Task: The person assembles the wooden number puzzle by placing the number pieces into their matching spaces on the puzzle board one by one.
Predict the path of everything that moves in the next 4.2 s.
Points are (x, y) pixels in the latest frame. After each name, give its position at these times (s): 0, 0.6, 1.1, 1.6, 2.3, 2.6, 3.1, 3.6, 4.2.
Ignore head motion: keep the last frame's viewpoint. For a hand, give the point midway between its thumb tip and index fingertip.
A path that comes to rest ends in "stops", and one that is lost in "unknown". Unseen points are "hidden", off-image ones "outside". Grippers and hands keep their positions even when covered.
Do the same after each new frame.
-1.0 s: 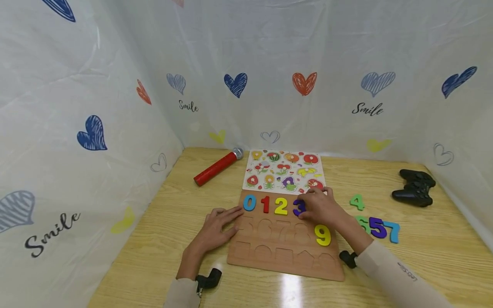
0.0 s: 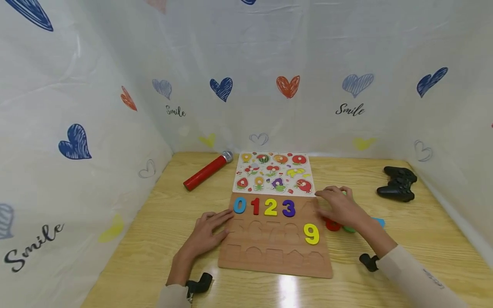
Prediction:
green number 4 piece: (344, 200) (342, 201) (345, 200) (344, 199) (345, 200) (344, 201) (341, 202) (339, 202) (332, 202)
right hand: (315, 205) (332, 201) (341, 201) (345, 201) (345, 202) (345, 203) (343, 205) (341, 204) (333, 206)

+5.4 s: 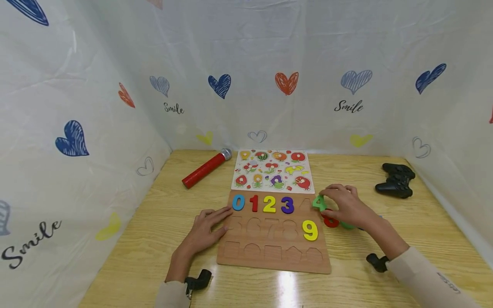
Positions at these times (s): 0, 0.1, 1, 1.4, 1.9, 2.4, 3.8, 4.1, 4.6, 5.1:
green number 4 piece: (319, 203) (318, 203) (310, 205) stops
right hand: (320, 207) (319, 207) (311, 209) (308, 208) (307, 208) (312, 207) (350, 220) (356, 222) stops

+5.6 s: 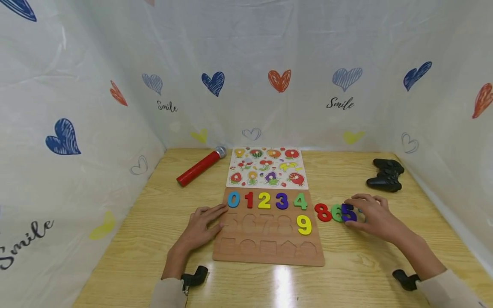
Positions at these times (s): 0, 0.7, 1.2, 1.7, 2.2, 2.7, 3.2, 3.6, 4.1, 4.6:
purple number 5 piece: (348, 213) (334, 214) (325, 214) (320, 213) (312, 215) (303, 217) (291, 219) (285, 219) (274, 220) (264, 222)
right hand: (345, 216) (331, 218) (323, 218) (316, 217) (307, 219) (298, 221) (287, 221) (279, 222) (268, 223) (258, 226)

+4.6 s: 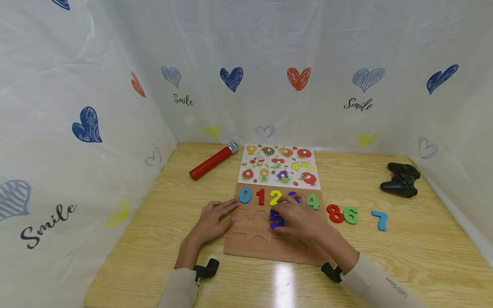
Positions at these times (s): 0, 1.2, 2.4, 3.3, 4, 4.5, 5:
purple number 5 piece: (277, 220) (257, 217) (243, 217) stops
right hand: (270, 223) (249, 220) (235, 218) (257, 217) (281, 219) (301, 220) (314, 219)

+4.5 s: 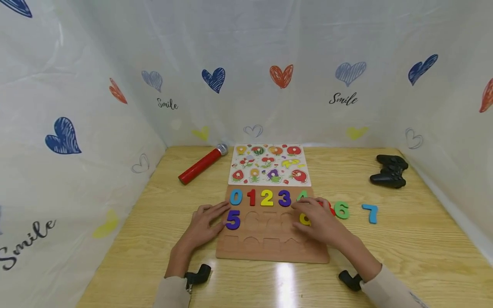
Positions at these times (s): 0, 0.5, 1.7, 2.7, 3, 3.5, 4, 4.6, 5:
green number 6 piece: (342, 210) (342, 210) (341, 211) (341, 209) (342, 209) (340, 212) (337, 210) (328, 210) (325, 210)
right hand: (291, 219) (304, 217) (333, 212) (340, 211) (341, 212) (339, 214) (337, 213) (328, 213) (325, 212)

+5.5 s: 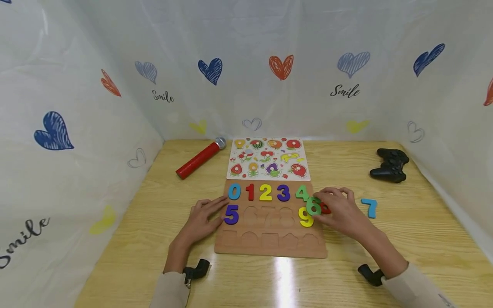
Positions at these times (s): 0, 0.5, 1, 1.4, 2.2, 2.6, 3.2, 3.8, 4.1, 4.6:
green number 6 piece: (313, 206) (305, 208) (298, 209) (291, 209) (277, 212) (268, 213) (261, 215) (254, 216) (251, 216) (250, 215)
right hand: (313, 209) (305, 211) (297, 212) (289, 212) (274, 214) (265, 217) (257, 218) (250, 219) (247, 219) (245, 219)

